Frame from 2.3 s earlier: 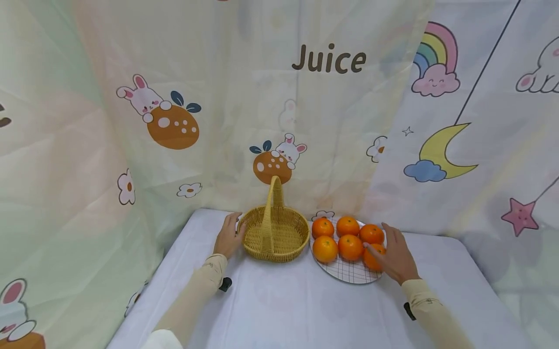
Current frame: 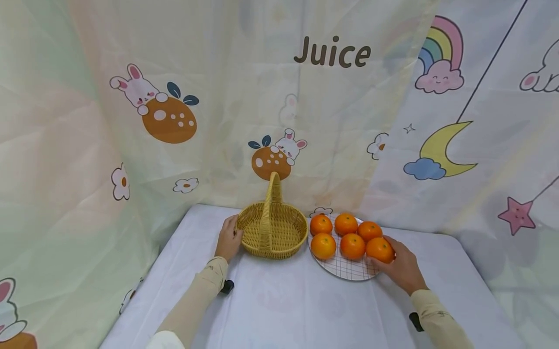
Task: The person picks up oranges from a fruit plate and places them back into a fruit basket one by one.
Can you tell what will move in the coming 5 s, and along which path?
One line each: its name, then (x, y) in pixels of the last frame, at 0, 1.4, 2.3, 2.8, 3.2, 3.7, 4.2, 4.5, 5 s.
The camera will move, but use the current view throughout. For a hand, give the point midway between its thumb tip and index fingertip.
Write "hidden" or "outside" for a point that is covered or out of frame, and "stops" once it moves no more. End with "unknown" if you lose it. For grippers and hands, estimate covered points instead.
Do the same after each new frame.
orange: (380, 251) (300, 227) (285, 235) (282, 236) (282, 237) (282, 237) (282, 237) (283, 239) (285, 241)
right hand: (381, 249) (298, 225) (283, 234) (281, 237) (281, 238) (281, 239) (281, 238) (283, 236) (312, 227)

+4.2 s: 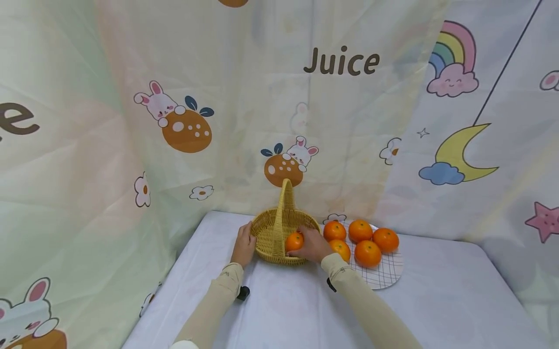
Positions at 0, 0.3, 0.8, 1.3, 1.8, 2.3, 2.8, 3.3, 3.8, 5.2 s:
orange: (368, 254) (368, 254) (368, 254) (368, 254) (367, 252) (367, 252) (366, 251) (367, 242) (347, 226) (300, 220)
right hand: (293, 244) (295, 241) (325, 233) (358, 237) (365, 242) (366, 247) (365, 249) (366, 240) (346, 223) (300, 218)

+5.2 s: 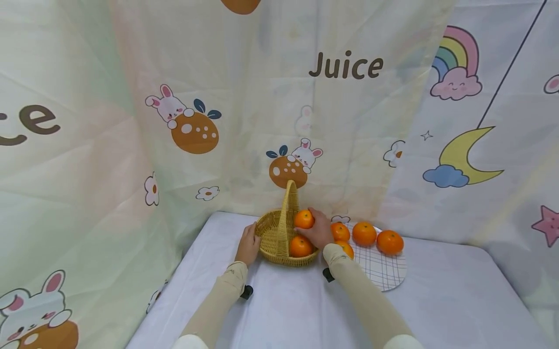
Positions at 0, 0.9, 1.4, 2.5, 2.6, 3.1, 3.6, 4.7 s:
right hand: (304, 219) (301, 220) (300, 224) (319, 218) (323, 219) (343, 229) (347, 243) (341, 252)

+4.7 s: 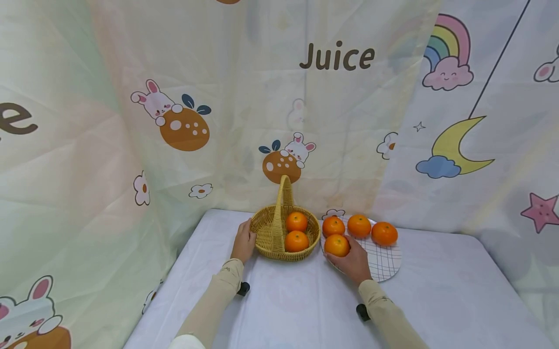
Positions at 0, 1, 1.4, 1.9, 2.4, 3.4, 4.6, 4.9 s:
yellowish orange: (337, 246) (334, 240) (319, 233) (294, 224) (274, 223) (264, 230) (264, 234) (264, 235)
right hand: (336, 246) (334, 239) (319, 231) (293, 222) (276, 222) (265, 229) (265, 234) (265, 234)

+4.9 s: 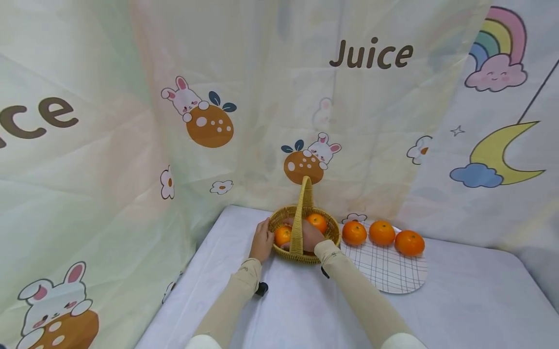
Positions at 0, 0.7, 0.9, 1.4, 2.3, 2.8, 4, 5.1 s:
orange: (410, 243) (410, 243) (410, 243) (410, 243) (410, 243) (409, 241) (411, 241) (403, 223)
right hand: (284, 234) (299, 224) (308, 219) (343, 213) (403, 234) (410, 240) (412, 242) (405, 221)

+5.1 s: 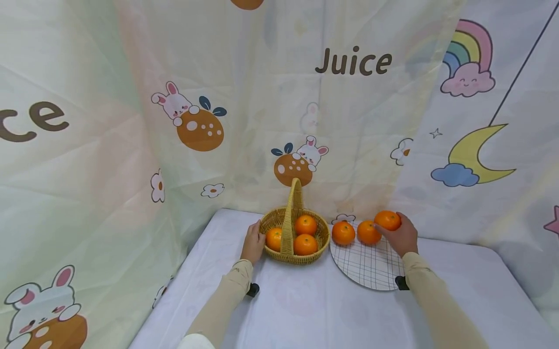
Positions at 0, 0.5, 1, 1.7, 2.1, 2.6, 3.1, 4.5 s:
orange: (388, 221) (359, 209) (322, 206) (288, 214) (287, 214) (285, 214) stops
right hand: (391, 219) (360, 207) (322, 205) (288, 214) (288, 212) (285, 213) (283, 213) (281, 218)

